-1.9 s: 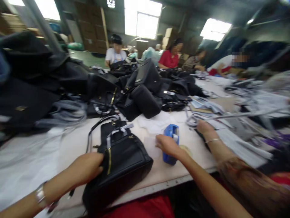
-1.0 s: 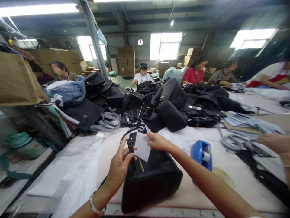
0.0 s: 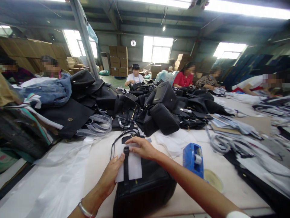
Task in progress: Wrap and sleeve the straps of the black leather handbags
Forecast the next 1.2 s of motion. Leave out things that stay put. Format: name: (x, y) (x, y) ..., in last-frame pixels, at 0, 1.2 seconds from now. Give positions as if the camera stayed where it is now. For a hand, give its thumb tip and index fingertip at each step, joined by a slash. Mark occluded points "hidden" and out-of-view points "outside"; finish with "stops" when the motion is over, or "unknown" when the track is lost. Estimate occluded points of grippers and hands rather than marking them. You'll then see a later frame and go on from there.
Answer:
left hand: (126, 154)/(132, 153) (125, 151)/(124, 146)
right hand: (131, 150)/(126, 144) (124, 145)/(127, 140)

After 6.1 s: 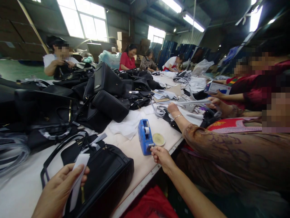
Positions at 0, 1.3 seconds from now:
black leather handbag: (101, 179) (88, 189)
white wrapping paper sheet: (78, 179) (69, 186)
left hand: (86, 165)/(86, 168) (76, 166)/(80, 170)
right hand: (151, 147)/(152, 151) (85, 164)/(81, 154)

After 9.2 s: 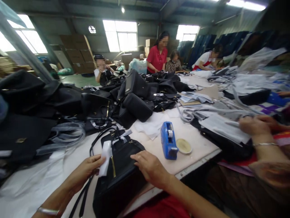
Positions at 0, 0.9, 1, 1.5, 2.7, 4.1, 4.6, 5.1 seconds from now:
black leather handbag: (120, 176) (124, 170) (125, 168) (131, 165) (143, 155) (140, 154) (144, 154) (142, 157)
white wrapping paper sheet: hidden (107, 164) (111, 161) (124, 150) stops
white wrapping paper sheet: (147, 129) (145, 126) (144, 131) (148, 138) (148, 133) (153, 136) (154, 135) (154, 132)
right hand: (140, 164)/(132, 158) (153, 131)/(151, 130) (152, 133)/(150, 134) (153, 137)/(151, 137) (150, 135)/(147, 130) (155, 126)/(153, 124) stops

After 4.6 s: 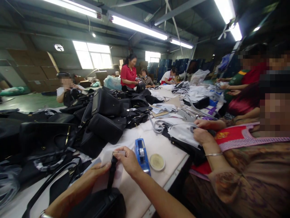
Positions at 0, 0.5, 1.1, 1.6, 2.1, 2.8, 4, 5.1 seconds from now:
black leather handbag: (97, 201) (93, 209) (89, 215) (89, 214) (89, 212) (86, 212) (85, 213) (83, 212)
white wrapping paper sheet: (110, 170) (110, 165) (107, 164) (109, 166) (108, 163) (112, 166) (109, 168) (108, 167)
right hand: (115, 154)/(115, 151) (113, 154)/(113, 150) (116, 152)/(115, 149) (116, 156)/(110, 159) (114, 157)/(109, 159) (113, 158)/(115, 159) (111, 161)/(110, 150) (112, 153)/(111, 151)

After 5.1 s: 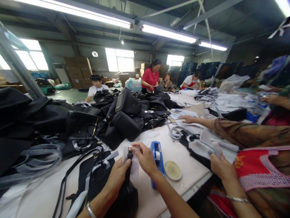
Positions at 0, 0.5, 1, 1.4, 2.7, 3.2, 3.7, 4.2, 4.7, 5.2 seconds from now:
black leather handbag: (109, 193) (113, 189) (113, 190) (107, 192) hidden hidden (122, 169) (111, 196) (106, 203) (105, 203)
white wrapping paper sheet: (130, 160) (131, 158) (130, 162) (129, 156) (139, 158) (139, 157) (134, 165) stops
left hand: (132, 159)/(134, 155) (132, 158)/(134, 157) (134, 157)/(136, 161) (133, 155)/(135, 160) unknown
right hand: (135, 148)/(133, 147) (141, 149)/(135, 148) (134, 151)/(133, 154) (133, 151)/(133, 155) (139, 151)/(142, 154) (140, 154)/(142, 152) (140, 159)/(140, 158) (172, 168)/(173, 175) (162, 171)/(163, 176) (162, 179)/(162, 184)

